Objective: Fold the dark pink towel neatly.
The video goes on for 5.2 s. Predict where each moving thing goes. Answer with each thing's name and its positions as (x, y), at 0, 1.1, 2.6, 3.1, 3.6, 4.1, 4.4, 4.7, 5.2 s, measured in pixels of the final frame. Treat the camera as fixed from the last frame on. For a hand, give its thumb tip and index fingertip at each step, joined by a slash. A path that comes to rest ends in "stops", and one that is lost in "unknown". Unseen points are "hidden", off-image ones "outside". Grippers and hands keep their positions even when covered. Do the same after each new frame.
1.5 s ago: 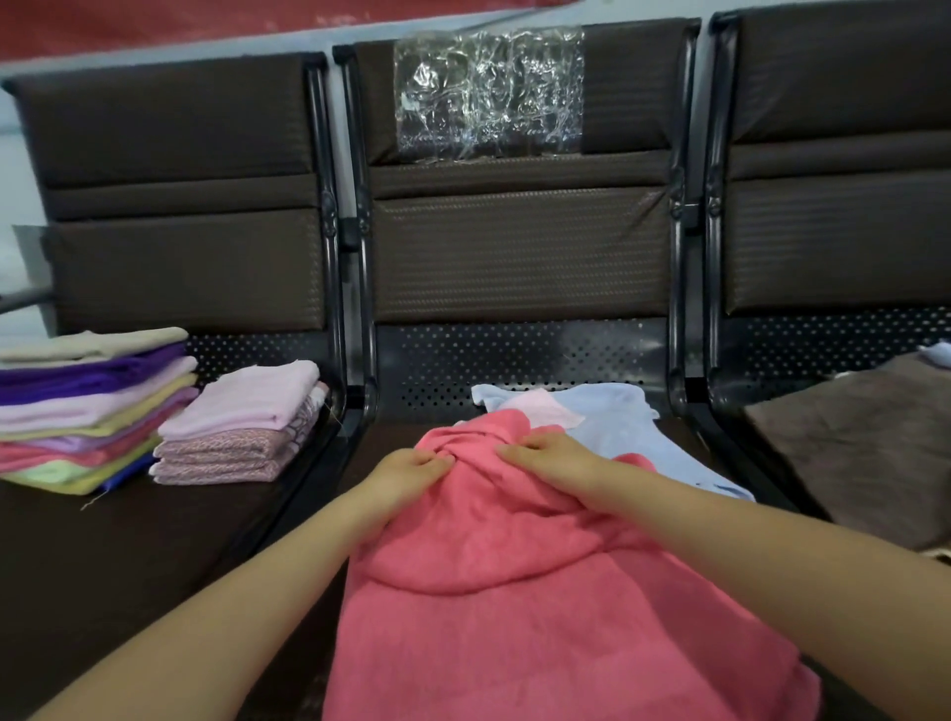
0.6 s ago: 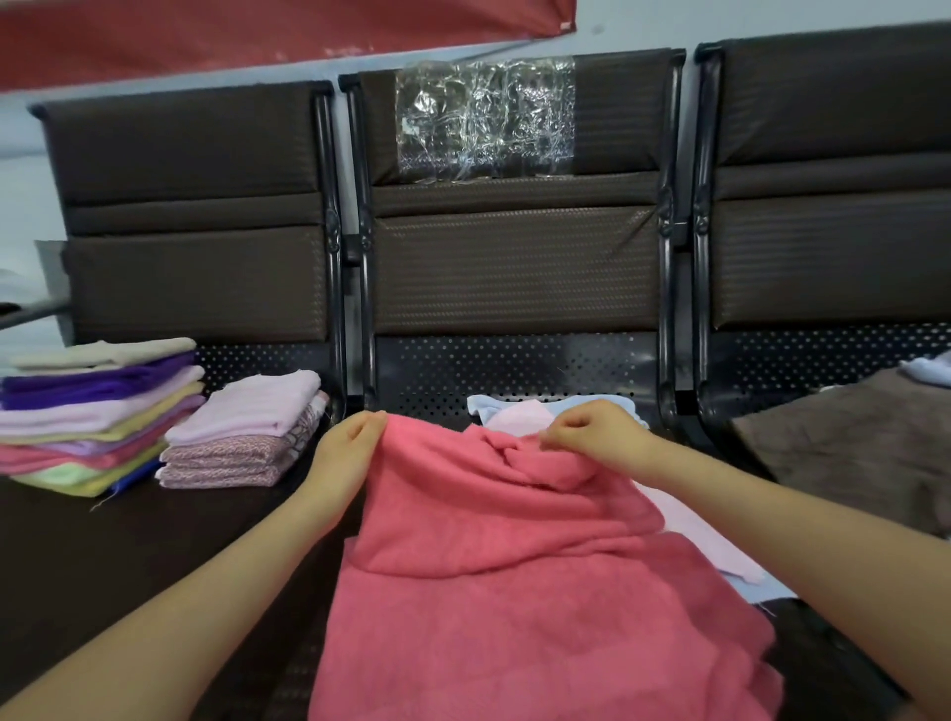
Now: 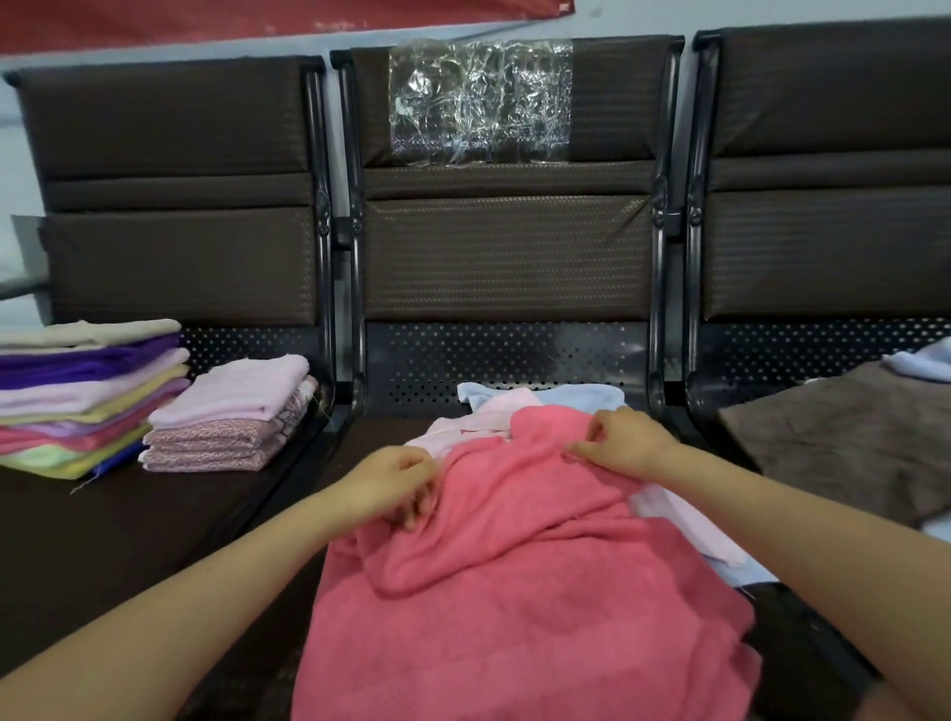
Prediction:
dark pink towel: (520, 580) (518, 572) (506, 588) (510, 603) (494, 549) (493, 522) (487, 516) (532, 521) (514, 513)
left hand: (443, 464)/(435, 488) (377, 496)/(371, 503) (417, 420)/(402, 400) (493, 701)/(472, 647) (468, 526)/(449, 533) (515, 599)/(482, 591) (489, 575)/(461, 591) (448, 481)/(481, 463) (390, 481)/(379, 509)
right hand: (562, 442)/(592, 446) (555, 449)/(585, 460) (568, 433)/(560, 418) outside/(562, 640) (525, 529)/(535, 522) (534, 569)/(523, 568) (555, 477)/(534, 456) (571, 462)/(568, 481) (624, 448)/(620, 455)

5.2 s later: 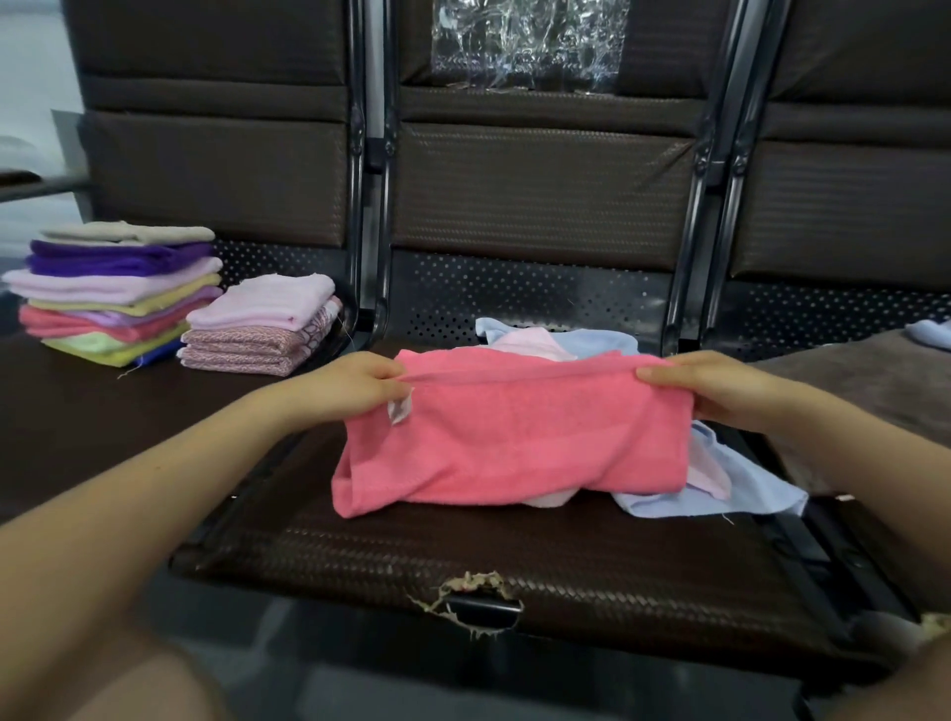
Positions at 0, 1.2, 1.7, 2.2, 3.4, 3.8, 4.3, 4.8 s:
dark pink towel: (520, 428) (516, 446) (513, 440) (502, 442) (509, 290) (534, 373) (518, 480) (528, 496)
left hand: (408, 389)/(397, 412) (407, 425)/(399, 435) (401, 365)/(379, 388) (426, 388)/(427, 402) (266, 111)/(288, 126) outside (374, 306)/(396, 306) (419, 327)/(406, 337)
right hand: (631, 378)/(626, 390) (620, 436)/(622, 446) (630, 379)/(630, 396) (586, 392)/(606, 396) (759, 91)/(741, 104) outside/(894, 0) (660, 304)/(674, 312) (626, 339)/(632, 343)

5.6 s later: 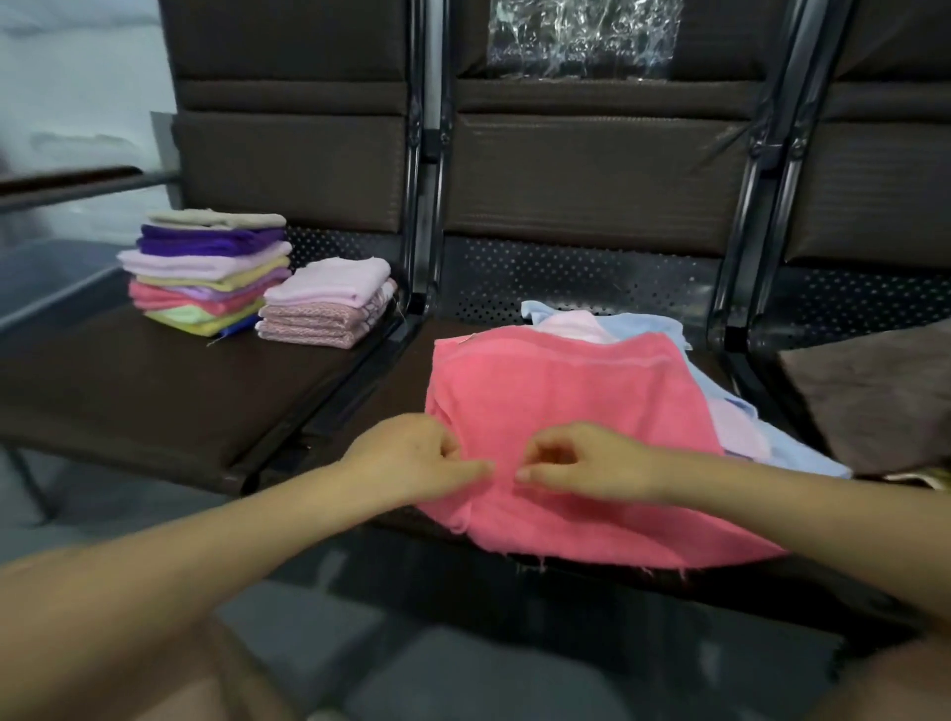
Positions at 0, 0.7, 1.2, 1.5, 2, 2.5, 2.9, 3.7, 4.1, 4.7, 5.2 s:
dark pink towel: (572, 431) (550, 431) (535, 446) (533, 427) (561, 408) (574, 408) (575, 425) (555, 373) (558, 396) stops
left hand: (490, 464)/(424, 475) (378, 414)/(387, 430) (378, 502)/(367, 481) (532, 528)/(503, 510) (530, 385)/(499, 394) (441, 377)/(447, 387) (438, 399)/(456, 410) (434, 295)/(434, 311) (441, 346)/(426, 338) (479, 359)/(449, 374) (461, 352)/(453, 373)
right hand: (513, 477)/(522, 482) (541, 558)/(522, 485) (556, 545)/(554, 525) (537, 499)/(557, 508) (660, 428)/(708, 427) (733, 357)/(706, 369) (712, 406)/(695, 433) (669, 288)/(661, 292) (661, 370)/(682, 383) (647, 368)/(662, 376) (663, 341)/(663, 352)

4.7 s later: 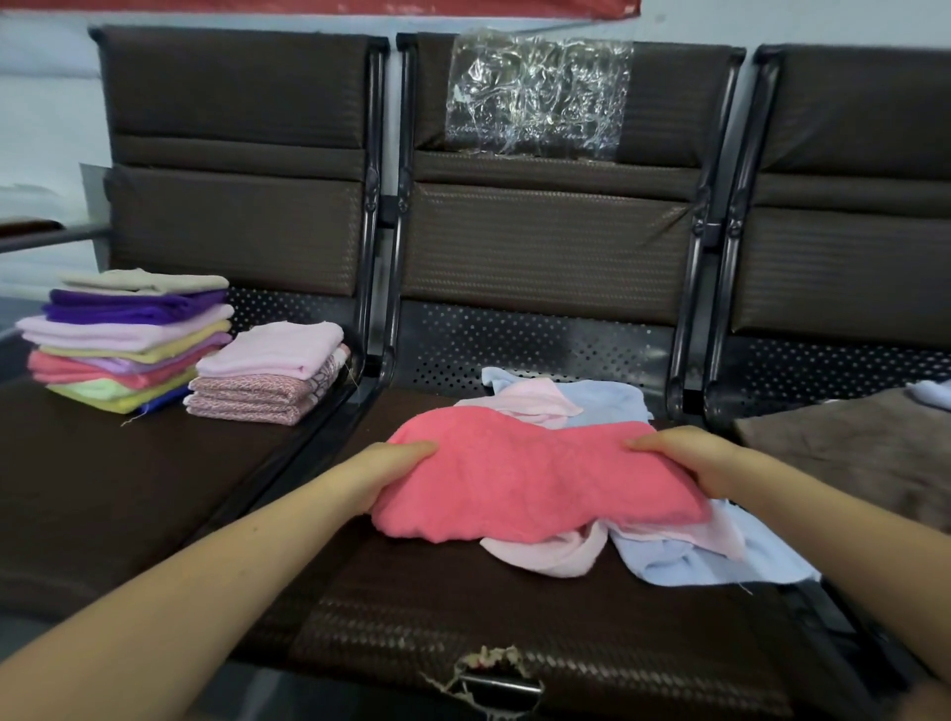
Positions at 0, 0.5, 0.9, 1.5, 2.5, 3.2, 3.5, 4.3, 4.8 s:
dark pink towel: (532, 476) (526, 472) (504, 465) (440, 475) (429, 464) (435, 474) (397, 406) (284, 336) (274, 336)
left hand: (439, 440)/(406, 454) (419, 433)/(410, 455) (384, 426)/(393, 435) (374, 432)/(383, 448) (363, 425)/(373, 418) (409, 445)/(414, 472) (359, 382)/(366, 395) (247, 336)/(240, 353) (438, 370)/(444, 393)
right hand: (616, 448)/(631, 455) (629, 418)/(630, 429) (600, 381)/(595, 394) (460, 404)/(452, 411) (482, 446)/(487, 433) (458, 444)/(456, 457) (424, 373)/(417, 386) (326, 356)/(334, 361) (550, 410)/(549, 419)

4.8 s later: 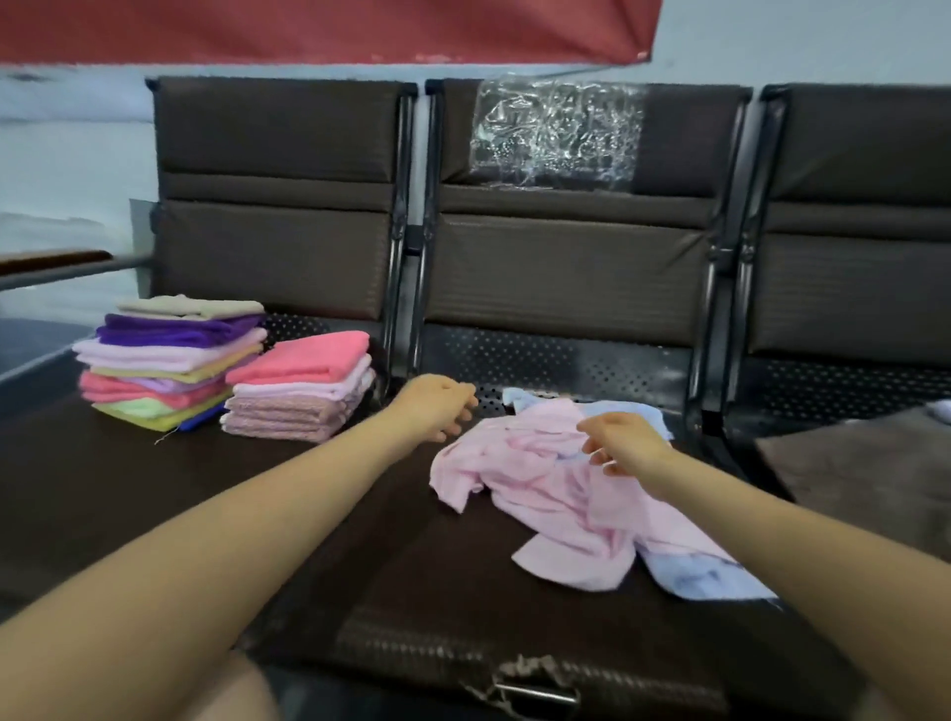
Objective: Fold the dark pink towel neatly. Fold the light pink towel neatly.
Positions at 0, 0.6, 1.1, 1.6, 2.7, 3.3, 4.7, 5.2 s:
light pink towel: (565, 488) (561, 506) (582, 479) (518, 516) (532, 467) (529, 511) (554, 591) (543, 586)
left hand: (474, 387)/(480, 410) (559, 493)/(542, 503) (532, 437)/(537, 448) (466, 458)/(482, 488) (406, 401)/(430, 401) (484, 517)/(471, 514) (433, 458)/(411, 486) (404, 434)/(415, 457)
right hand: (581, 428)/(580, 437) (634, 482)/(652, 490) (669, 410)/(661, 423) (570, 499)/(603, 517) (637, 386)/(620, 397) (627, 502)/(656, 504) (614, 462)/(621, 463) (476, 433)/(491, 449)

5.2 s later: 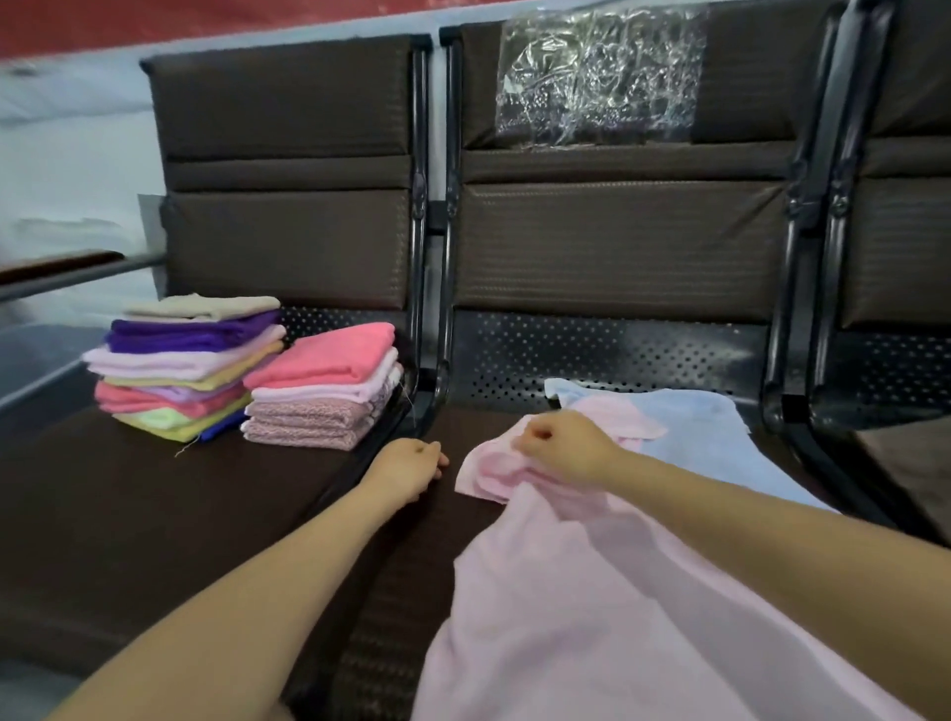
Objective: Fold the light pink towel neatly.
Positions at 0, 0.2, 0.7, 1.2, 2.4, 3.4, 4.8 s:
light pink towel: (594, 595) (623, 574) (626, 583) (620, 570) (594, 579) (559, 564) (661, 634)
left hand: (433, 441)/(447, 467) (464, 427)/(463, 469) (551, 458)/(530, 483) (533, 421)/(541, 427) (508, 413)/(503, 419) (486, 407)/(475, 416) (606, 641)/(583, 616)
right hand: (516, 439)/(535, 459) (620, 338)/(614, 353) (759, 434)/(770, 437) (651, 445)/(684, 464) (729, 429)/(722, 440) (671, 402)/(676, 420) outside/(737, 703)

